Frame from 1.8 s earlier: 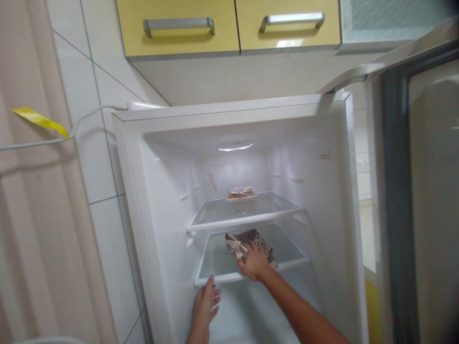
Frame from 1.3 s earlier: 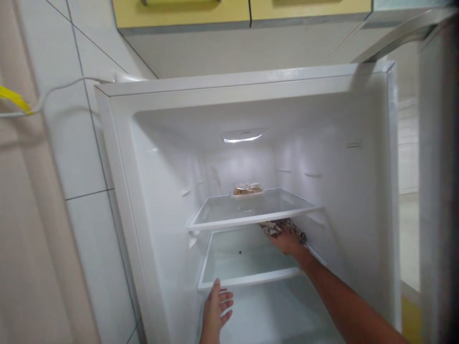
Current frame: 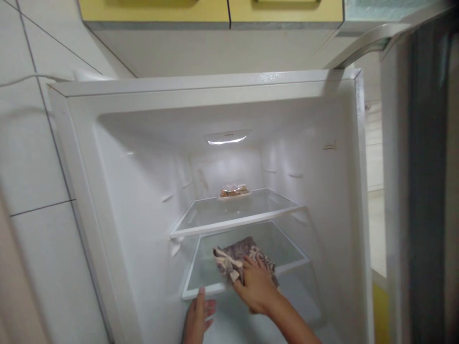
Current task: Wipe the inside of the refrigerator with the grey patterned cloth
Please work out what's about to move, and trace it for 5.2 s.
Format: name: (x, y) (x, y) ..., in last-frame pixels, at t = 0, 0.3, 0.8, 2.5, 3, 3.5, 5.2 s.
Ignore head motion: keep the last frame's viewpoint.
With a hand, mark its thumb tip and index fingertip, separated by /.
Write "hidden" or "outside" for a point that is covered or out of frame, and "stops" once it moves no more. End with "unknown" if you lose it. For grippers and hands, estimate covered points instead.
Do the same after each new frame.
grey patterned cloth: (244, 259) (255, 244) (265, 229) (223, 249) (178, 265) (181, 262) (190, 236)
left hand: (202, 283)/(208, 297) (201, 287)/(210, 295) (204, 284)/(219, 295) unknown

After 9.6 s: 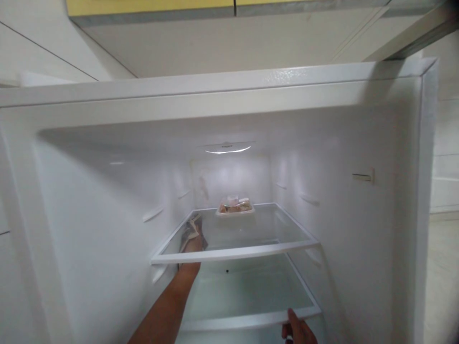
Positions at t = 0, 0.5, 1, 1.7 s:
grey patterned cloth: hidden hidden (177, 285) (210, 300)

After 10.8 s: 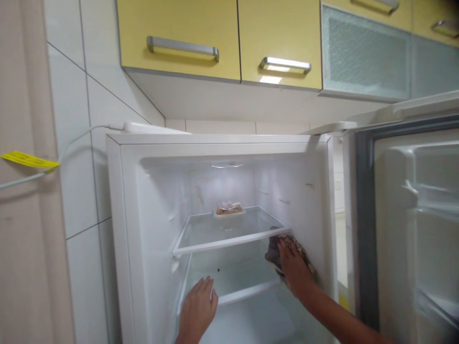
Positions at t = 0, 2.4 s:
right hand: (285, 264)/(277, 246) (285, 270)/(278, 256)

